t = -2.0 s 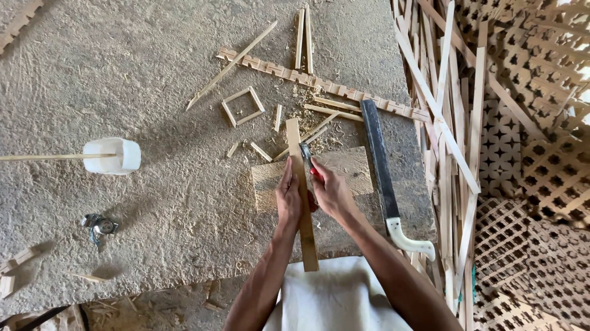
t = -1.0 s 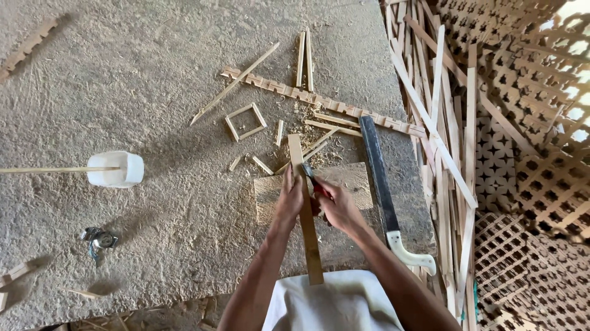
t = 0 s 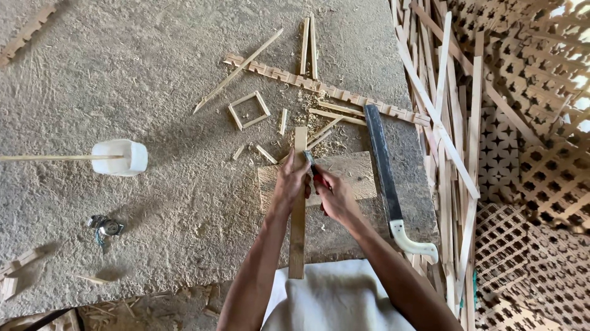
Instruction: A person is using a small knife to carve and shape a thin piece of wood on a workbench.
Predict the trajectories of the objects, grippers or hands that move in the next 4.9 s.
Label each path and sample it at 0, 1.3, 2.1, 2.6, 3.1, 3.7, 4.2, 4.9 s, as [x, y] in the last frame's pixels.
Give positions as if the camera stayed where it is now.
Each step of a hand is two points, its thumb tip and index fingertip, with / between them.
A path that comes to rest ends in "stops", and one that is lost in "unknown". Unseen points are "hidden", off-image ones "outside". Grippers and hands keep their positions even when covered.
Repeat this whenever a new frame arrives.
small red-handled knife: [316, 172] [316, 167] [318, 173] [312, 160] [312, 159] [312, 151] [312, 147] [315, 167]
left hand: [308, 163]/[294, 148] [313, 161]/[298, 151] [313, 164]/[296, 150] [305, 160]/[295, 150] [302, 161]/[295, 152] [304, 164]/[300, 153] [298, 159]/[294, 151] [291, 158]/[292, 149]
right hand: [317, 182]/[317, 169] [317, 180]/[315, 162] [319, 183]/[318, 168] [316, 168]/[315, 153] [316, 169]/[315, 153] [312, 159]/[313, 143] [308, 160]/[310, 142] [318, 187]/[319, 167]

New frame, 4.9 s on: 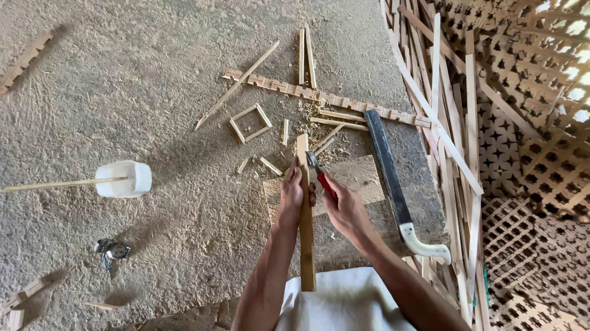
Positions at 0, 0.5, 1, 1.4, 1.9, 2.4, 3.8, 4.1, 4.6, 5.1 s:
small red-handled knife: [321, 176] [320, 169] [319, 170] [318, 160] [322, 174] [321, 171] [320, 169] [320, 168] [316, 158] [319, 172]
left hand: [295, 167]/[296, 159] [296, 167]/[297, 160] [296, 168]/[297, 161] [299, 169]/[299, 160] [298, 172]/[296, 161] [304, 172]/[299, 159] [297, 169]/[296, 160] [297, 170]/[296, 161] [298, 169]/[298, 160] [309, 173]/[305, 158]
right hand: [326, 196]/[325, 176] [324, 186]/[324, 168] [323, 186]/[323, 168] [320, 172]/[321, 156] [323, 187]/[324, 169] [324, 185]/[325, 167] [322, 184]/[323, 166] [322, 180]/[323, 163] [318, 169]/[318, 153] [322, 189]/[322, 169]

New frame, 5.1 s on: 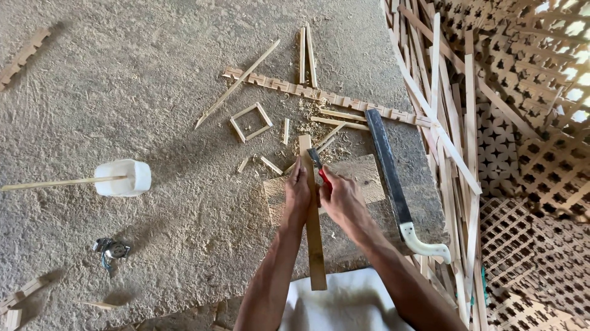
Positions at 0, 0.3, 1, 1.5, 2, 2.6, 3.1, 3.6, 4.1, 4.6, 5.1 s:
small red-handled knife: [322, 172] [321, 171] [321, 166] [320, 156] [324, 173] [321, 155] [324, 171] [326, 184] [328, 177] stops
left hand: [311, 173]/[307, 158] [307, 173]/[303, 159] [308, 172]/[304, 158] [302, 170]/[301, 159] [298, 168]/[297, 158] [304, 170]/[302, 158] [299, 169]/[297, 158] [303, 173]/[304, 163] [309, 171]/[305, 159] [314, 165]/[308, 155] [313, 165]/[308, 155]
right hand: [324, 189]/[324, 169] [325, 185]/[326, 167] [322, 181]/[323, 162] [323, 170]/[324, 153] [327, 188]/[327, 171] [323, 165]/[324, 148] [328, 188]/[328, 169] [334, 201]/[332, 180] [332, 194]/[328, 173] stops

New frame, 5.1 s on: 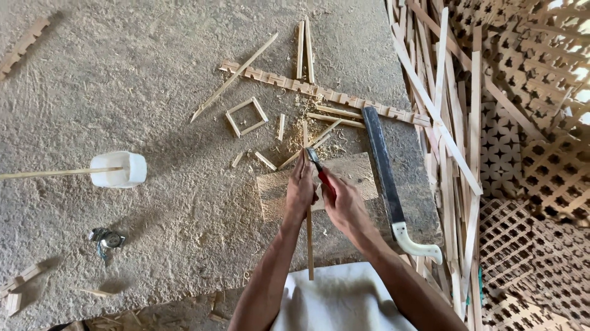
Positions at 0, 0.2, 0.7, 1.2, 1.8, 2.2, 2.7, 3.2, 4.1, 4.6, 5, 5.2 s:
small red-handled knife: [322, 173] [320, 172] [316, 157] [316, 172] [315, 169] [311, 164] [312, 147] [313, 167] [313, 162] [312, 148] [325, 158] [340, 180]
left hand: [306, 162]/[303, 152] [306, 162]/[303, 152] [305, 165]/[303, 155] [302, 166]/[301, 156] [305, 165]/[304, 157] [307, 167]/[305, 156] [302, 166]/[302, 158] [304, 163]/[303, 156] [309, 164]/[307, 154] [303, 165]/[304, 157] [291, 167]/[291, 164] [291, 169]/[294, 166]
right hand: [325, 189]/[323, 167] [323, 188]/[321, 166] [320, 169]/[318, 148] [321, 186]/[318, 165] [318, 184]/[317, 163] [315, 182]/[314, 157] [311, 159]/[311, 140] [315, 182]/[313, 162] [317, 180]/[316, 154] [315, 159]/[314, 141] [327, 170]/[330, 150] [345, 195]/[349, 174]

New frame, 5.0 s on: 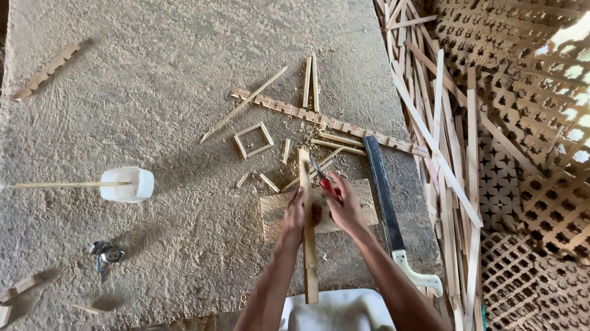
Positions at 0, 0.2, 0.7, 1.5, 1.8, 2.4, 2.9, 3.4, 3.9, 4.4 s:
flat wooden strip: [308, 226] [305, 226] [305, 227] [304, 230] [304, 227] [305, 225] [303, 223] [300, 220] stops
small red-handled knife: [324, 181] [338, 203] [357, 220] [341, 225] [329, 216] [318, 198] [317, 198] [314, 193] [316, 191] [312, 189]
left hand: [290, 190]/[291, 187] [291, 191]/[294, 189] [294, 195]/[293, 178] [293, 186]/[292, 175] [295, 184]/[297, 176] [290, 185]/[292, 179] [291, 179]/[292, 183] [300, 177]/[302, 187] [311, 182]/[305, 184] [306, 178]/[301, 183]
right hand: [325, 193]/[329, 174] [342, 218]/[346, 197] [355, 241]/[360, 217] [336, 244]/[344, 218] [332, 235]/[334, 211] [323, 218]/[321, 194] [320, 215]/[319, 194] [319, 209]/[316, 189] [320, 202]/[317, 187] [317, 200]/[312, 186]

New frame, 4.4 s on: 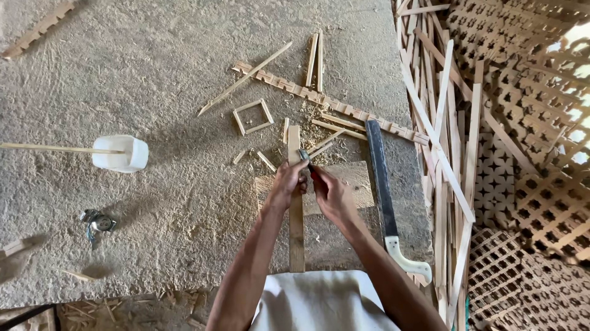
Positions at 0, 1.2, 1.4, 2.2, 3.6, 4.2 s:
left hand: [306, 160]/[301, 164] [304, 162]/[299, 170] [304, 161]/[299, 171] [288, 164]/[302, 168] [305, 160]/[300, 158] [304, 160]/[304, 164]
right hand: [316, 181]/[312, 167] [316, 183]/[311, 167] [315, 180]/[311, 165] [318, 179]/[313, 162] [324, 190]/[319, 173] [319, 183]/[315, 163]

